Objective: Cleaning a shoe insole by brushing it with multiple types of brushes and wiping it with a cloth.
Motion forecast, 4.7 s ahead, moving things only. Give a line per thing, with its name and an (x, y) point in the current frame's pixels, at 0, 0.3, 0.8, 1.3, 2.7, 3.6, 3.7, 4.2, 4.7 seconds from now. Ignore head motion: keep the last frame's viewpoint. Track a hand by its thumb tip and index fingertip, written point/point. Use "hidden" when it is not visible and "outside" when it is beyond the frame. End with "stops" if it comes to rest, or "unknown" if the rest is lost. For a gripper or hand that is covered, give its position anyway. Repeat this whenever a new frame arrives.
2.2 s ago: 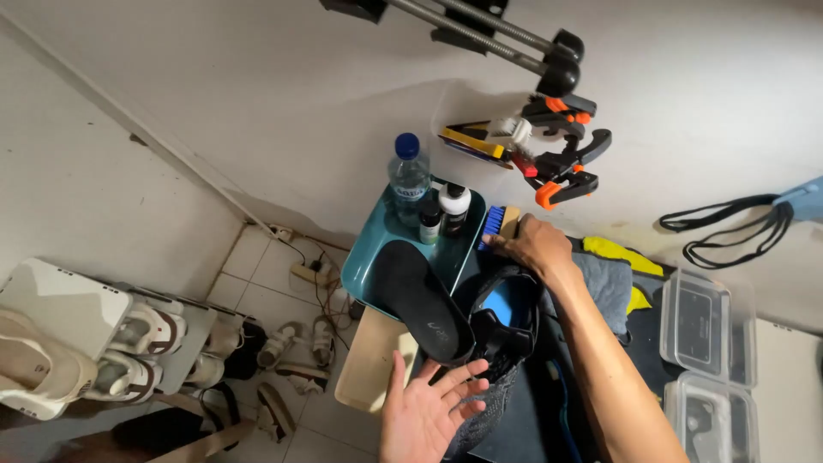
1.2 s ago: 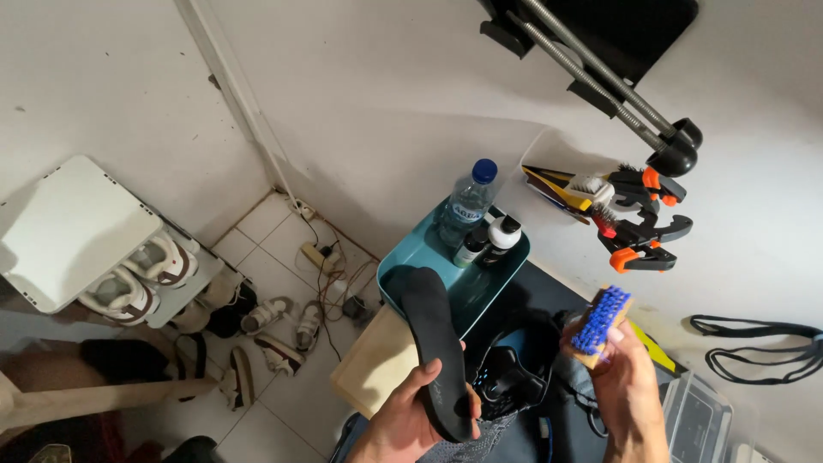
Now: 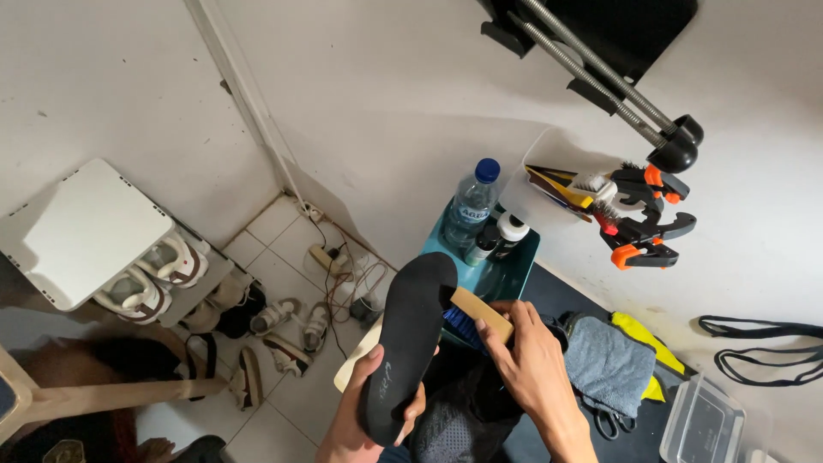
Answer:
black shoe insole: (408, 345) (407, 339) (419, 336) (437, 310) (424, 360) (434, 372) (437, 372) (433, 373) (431, 318)
wooden brush with blue bristles: (477, 318) (473, 317) (498, 312) (457, 373) (449, 332) (471, 293) (497, 278) (483, 283) (444, 391)
left hand: (383, 343)/(442, 350) (384, 338)/(440, 345) (396, 336)/(450, 346) (436, 402)/(430, 365) (407, 325)/(467, 324) (412, 312)/(432, 304) (411, 323)/(408, 315) (406, 319)/(401, 314) (399, 291)/(462, 298)
right hand: (481, 323)/(490, 314) (477, 324)/(484, 310) (508, 322)/(508, 290) (451, 384)/(454, 312) (449, 349)/(459, 289) (464, 321)/(477, 263) (492, 300)/(508, 246) (485, 296)/(502, 243) (443, 397)/(450, 335)

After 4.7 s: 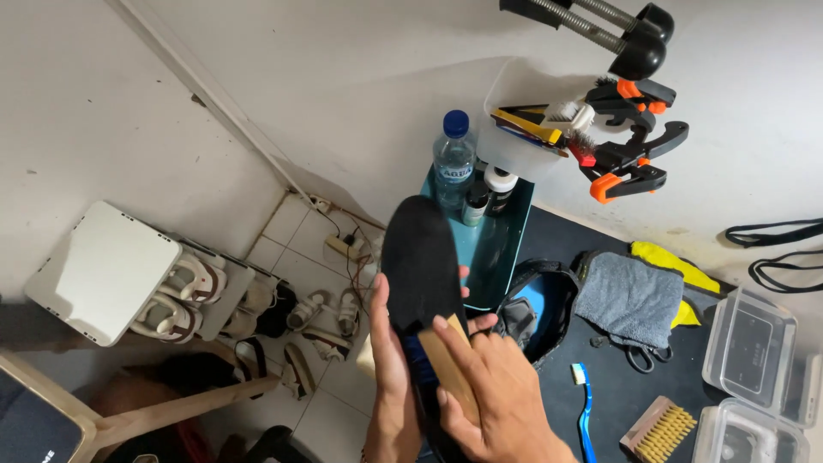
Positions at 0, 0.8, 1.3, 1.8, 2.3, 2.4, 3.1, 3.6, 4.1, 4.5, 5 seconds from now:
black shoe insole: (422, 296) (292, 211) (294, 231) (369, 326) (374, 348) (386, 347) (397, 261) (394, 232) (397, 237) (363, 291) (432, 342)
wooden brush with blue bristles: (444, 368) (446, 285) (460, 290) (548, 361) (534, 348) (545, 347) (647, 295) (621, 294) (629, 296) (577, 311) (496, 305)
dark gray sneaker with blue lining: (530, 324) (530, 324) (530, 324) (530, 324) (516, 359) (520, 360) (580, 295) (555, 300) (557, 304) (559, 299) (559, 294)
left hand: (378, 277)/(450, 268) (243, 264)/(303, 169) (261, 298)/(311, 191) (307, 338)/(349, 263) (339, 349)/(376, 304) (349, 352)/(385, 307) (420, 266)/(386, 222) (394, 269)/(389, 222) (412, 263)/(392, 223) (379, 289)/(373, 252) (425, 324)/(446, 303)
right hand: (443, 375)/(441, 311) (462, 312)/(462, 262) (473, 322)/(487, 263) (549, 372)/(553, 339) (535, 367)/(546, 344) (544, 364)/(554, 344) (646, 319)/(659, 270) (620, 304)/(632, 286) (624, 301)/(639, 292) (577, 321)/(591, 286) (480, 327)/(512, 288)

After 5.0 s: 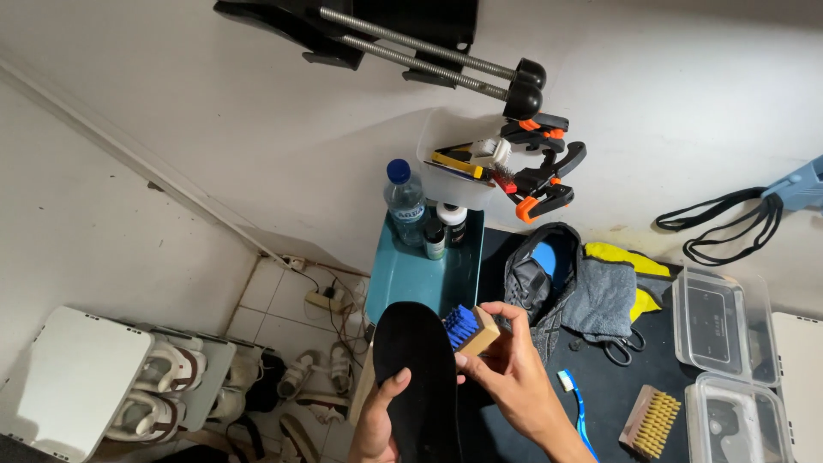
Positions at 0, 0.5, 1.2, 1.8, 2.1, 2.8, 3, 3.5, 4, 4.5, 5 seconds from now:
black shoe insole: (418, 379) (395, 372) (392, 382) (394, 379) (396, 377) (395, 377) (386, 378) (331, 387) (371, 369) (379, 356) (376, 356)
wooden brush with blue bristles: (469, 331) (442, 347) (433, 353) (430, 346) (432, 343) (427, 344) (419, 344) (352, 353) (401, 341) (406, 327) (402, 327)
small bottle with black cap and green label: (435, 239) (435, 239) hidden hidden hidden hidden (433, 237) (414, 243) (409, 238) stops
left hand: (406, 363)/(425, 339) (382, 352)/(417, 332) (372, 359)/(382, 341) (374, 355)/(391, 320) (374, 354)/(386, 327) (372, 355)/(386, 334) (362, 356)/(379, 343) (307, 362)/(333, 336) (348, 347)/(367, 332) (357, 329)/(378, 310) (353, 333)/(369, 316)
right hand: (458, 355)/(481, 312) (448, 362)/(457, 335) (407, 223)/(398, 172) (420, 199)/(397, 179) (422, 187)/(400, 160) (408, 248)/(415, 238) (449, 254)/(434, 213) (412, 248)/(419, 227) (440, 270)/(445, 257) (436, 272)/(452, 274) (431, 275)/(444, 281)

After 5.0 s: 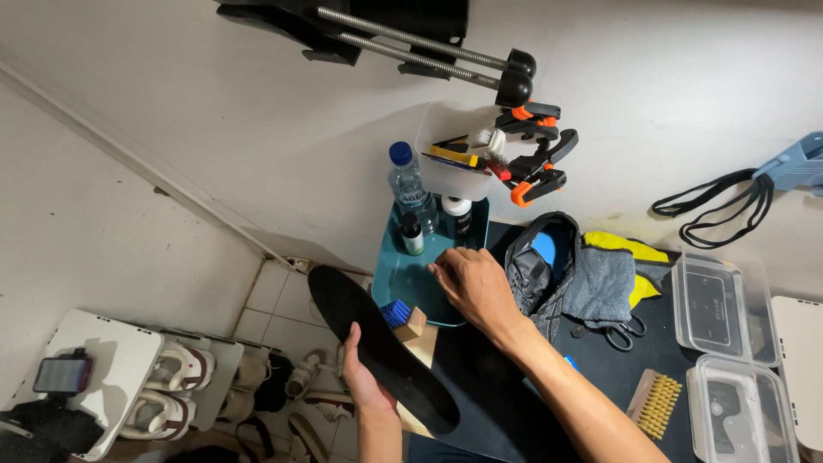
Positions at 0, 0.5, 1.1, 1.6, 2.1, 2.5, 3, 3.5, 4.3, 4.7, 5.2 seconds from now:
black shoe insole: (379, 347) (396, 380) (563, 403) (566, 431) (562, 436) (563, 436) (564, 437) (586, 455) (579, 422) outside (589, 454)
wooden brush with blue bristles: (404, 319) (434, 356) (755, 437) (771, 442) (746, 423) (740, 430) (783, 440) (628, 403) outside (598, 445) (672, 390)
left hand: (356, 324)/(372, 309) (379, 356)/(392, 311) (555, 379)/(591, 382) (540, 376)/(610, 414) (532, 380)/(605, 417) (545, 390)/(605, 415) (549, 389)/(602, 405) (577, 402)/(619, 402) (551, 396)/(622, 412) (570, 406)/(636, 423) (559, 404)/(625, 428)
right hand: (431, 267)/(444, 273) (458, 376)/(449, 329) (820, 434)/(741, 400) (780, 444)/(803, 423) (741, 424)/(776, 409) (736, 427)/(775, 413) (792, 444)/outside (621, 405)/(644, 374) (582, 462)/(591, 426) (605, 441)/(615, 406) (679, 388)/(704, 362)

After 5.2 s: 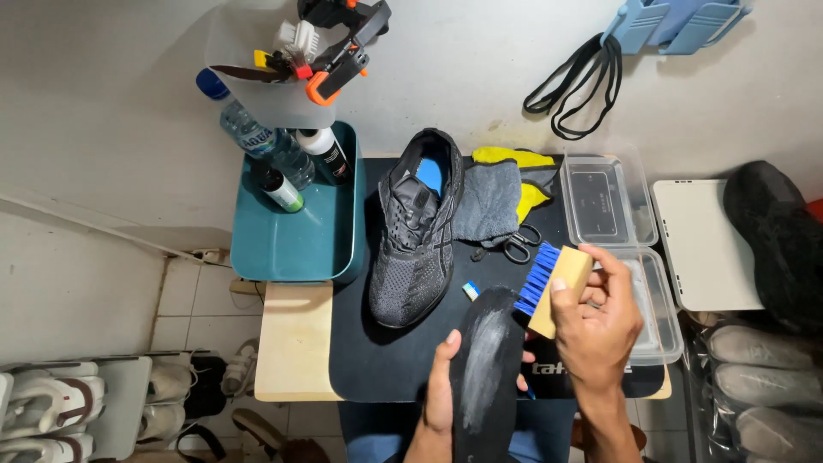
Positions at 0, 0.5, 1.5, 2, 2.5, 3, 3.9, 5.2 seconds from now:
black shoe insole: (489, 373) (467, 358) (445, 353) (445, 347) (445, 340) (450, 338) (543, 278) (542, 284)
wooden brush with blue bristles: (553, 288) (603, 306) (510, 279) (512, 280) (510, 288) (512, 280) stops
wooden brush with yellow bristles: (558, 295) (558, 295) (558, 295) (558, 295) (558, 295) (553, 289) (693, 334) (648, 296)
left hand: (455, 332)/(521, 338) (451, 348)/(478, 296) (436, 335)/(469, 317) (435, 335)/(464, 315) (435, 333)/(469, 308) (437, 333)/(472, 307) (520, 196)/(593, 217) (532, 225)/(587, 247)
right hand: (559, 285)/(579, 252) (618, 308)/(640, 273) (504, 293)/(529, 273) (502, 289)/(538, 249) (498, 294)/(534, 249) (551, 311)/(573, 276) (742, 333)/(744, 319) (624, 307)/(670, 279)

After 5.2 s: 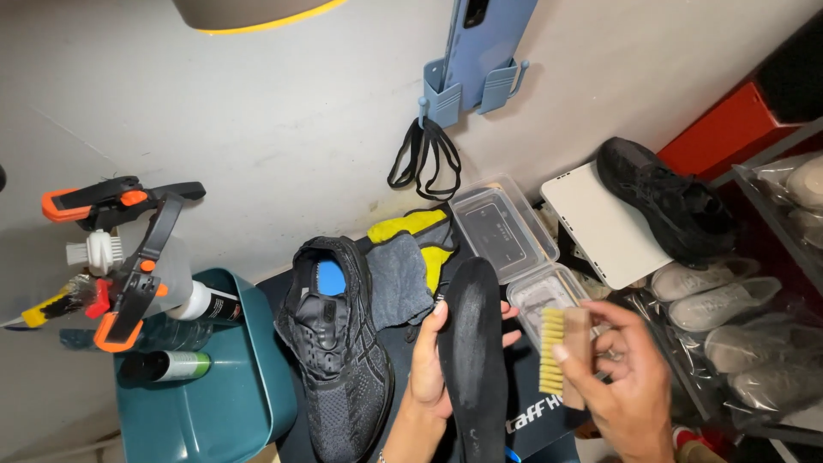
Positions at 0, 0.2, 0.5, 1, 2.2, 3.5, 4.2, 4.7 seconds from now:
black shoe insole: (475, 360) (484, 357) (487, 370) (512, 402) (531, 380) (543, 393) (544, 372) (548, 406)
wooden brush with yellow bristles: (564, 354) (508, 367) (521, 357) (547, 355) (533, 405) (586, 350) (551, 386) (585, 382)
left hand: (443, 305)/(501, 303) (464, 316)/(514, 314) (466, 313)/(514, 327) (496, 353)/(545, 386) (500, 370)/(530, 337) (520, 347)/(558, 331) (516, 359)/(548, 333) (524, 366)/(550, 336)
right hand: (556, 352)/(583, 306) (497, 360)/(515, 321) (510, 357)/(534, 318) (536, 350)/(564, 319) (519, 409)/(534, 370) (583, 336)/(598, 302) (540, 387)/(557, 352) (579, 378)/(600, 344)

